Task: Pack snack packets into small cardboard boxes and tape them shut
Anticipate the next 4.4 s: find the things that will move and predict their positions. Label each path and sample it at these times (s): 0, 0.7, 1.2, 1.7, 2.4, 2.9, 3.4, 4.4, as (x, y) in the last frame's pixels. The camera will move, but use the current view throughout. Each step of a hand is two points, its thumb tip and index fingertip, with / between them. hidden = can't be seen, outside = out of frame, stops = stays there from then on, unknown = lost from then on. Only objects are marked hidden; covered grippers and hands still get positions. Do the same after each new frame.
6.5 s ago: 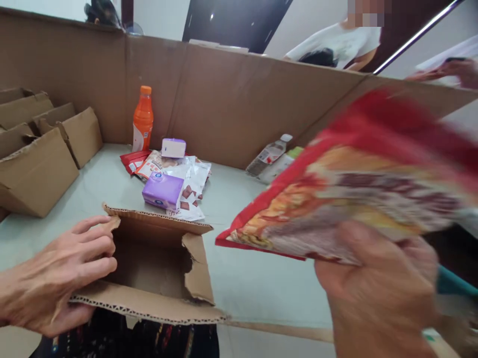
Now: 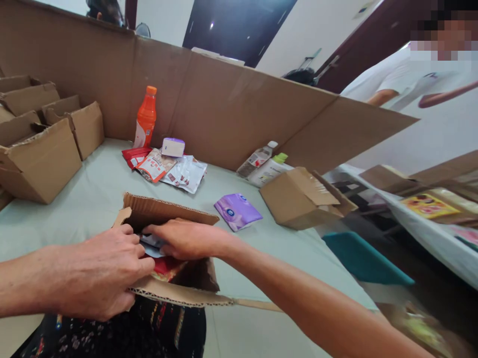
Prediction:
small cardboard box: hidden (162, 243) (164, 248) (150, 245) (285, 279) (352, 247) (352, 241) (346, 244)
white snack pouch: (152, 245) (162, 237) hidden hidden hidden hidden hidden hidden
purple tissue pack: (238, 211) (238, 211) (238, 211) (238, 211) (238, 211) (238, 211) (238, 211) (202, 211)
right hand: (163, 249)/(146, 236) (215, 246)/(204, 246) (204, 294)/(187, 241) (178, 285)/(173, 235) (302, 313)/(308, 280) (393, 266)/(394, 261) (360, 249)/(391, 244) (199, 220)/(206, 203)

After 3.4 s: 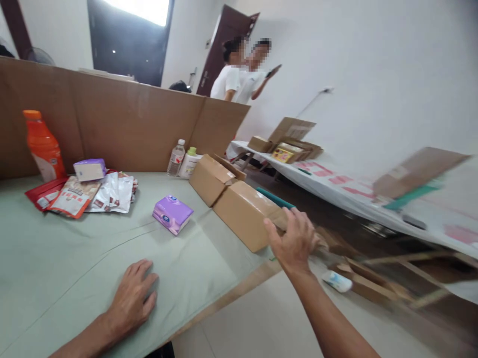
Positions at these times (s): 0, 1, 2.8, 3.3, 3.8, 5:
purple tissue pack: (173, 214) (139, 238) (148, 228) (163, 226) outside (11, 286)
small cardboard box: outside outside hidden (22, 302) (22, 302) hidden
left hand: (147, 291)/(157, 280) outside unknown
right hand: (257, 219)/(269, 207) (139, 249)/(142, 226) (145, 239)/(155, 219) (181, 218)/(163, 221) outside (31, 282)/(28, 217)

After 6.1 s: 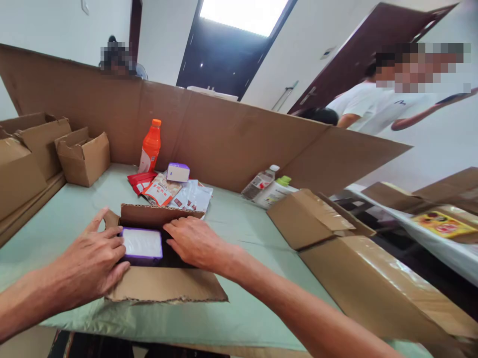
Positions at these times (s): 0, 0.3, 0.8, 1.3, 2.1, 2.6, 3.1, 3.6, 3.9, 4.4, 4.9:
purple tissue pack: (178, 172) (178, 172) (177, 172) (221, 141) (174, 247) (183, 238) (183, 238) (183, 238) (183, 238) hidden hidden
small cardboard box: (161, 257) (165, 262) (167, 247) (165, 255) (162, 256) (159, 249) (162, 247) (164, 252) (170, 247) (155, 242) (194, 245)
left hand: (127, 261)/(124, 264) (125, 260)/(126, 265) (122, 259)/(139, 250) (128, 255)/(139, 255) (120, 261)/(125, 264) (90, 256)/(98, 225) (128, 252)/(126, 225) (126, 256)/(129, 243) (127, 245)/(123, 226) (122, 234)/(137, 222) (164, 242)/(178, 232)
right hand: (171, 243)/(168, 239) (204, 241)/(196, 237) (183, 184)/(179, 165) (222, 150)/(210, 149) (188, 256)/(178, 243) (223, 249)/(214, 233) (229, 223)/(209, 200) (197, 224)/(192, 225) (212, 212)/(190, 220) (185, 275)/(175, 232) (224, 285)/(211, 236)

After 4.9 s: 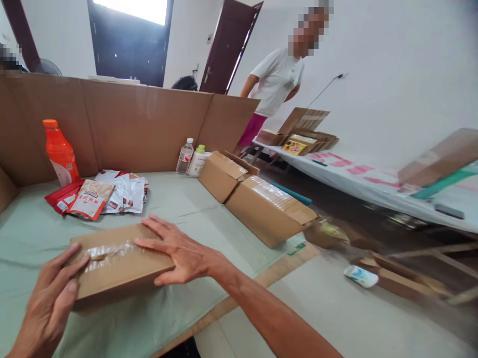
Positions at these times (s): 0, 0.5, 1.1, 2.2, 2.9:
small cardboard box: (119, 261) (201, 226) (206, 178) (206, 188) (206, 188)
small cardboard box: (6, 189) hidden hidden outside outside
left hand: (73, 281)/(90, 259) (168, 227)/(162, 209) (159, 270)/(166, 262) outside outside
right hand: (155, 289)/(132, 244) (222, 234)/(217, 209) (206, 178)/(220, 166) (168, 254)/(165, 243) (162, 248)/(160, 241)

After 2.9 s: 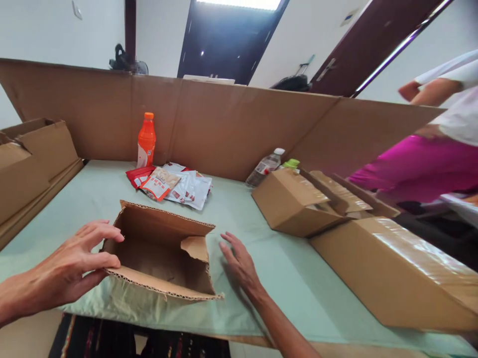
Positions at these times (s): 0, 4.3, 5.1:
small cardboard box: (161, 251) (171, 239) (168, 244)
white snack pouch: (191, 189) (181, 181) (162, 241)
left hand: (102, 255)/(116, 268) (130, 268)/(137, 278) (128, 265)/(139, 270)
right hand: (219, 241)/(214, 234) (183, 175)/(185, 178) (177, 238)/(166, 246)

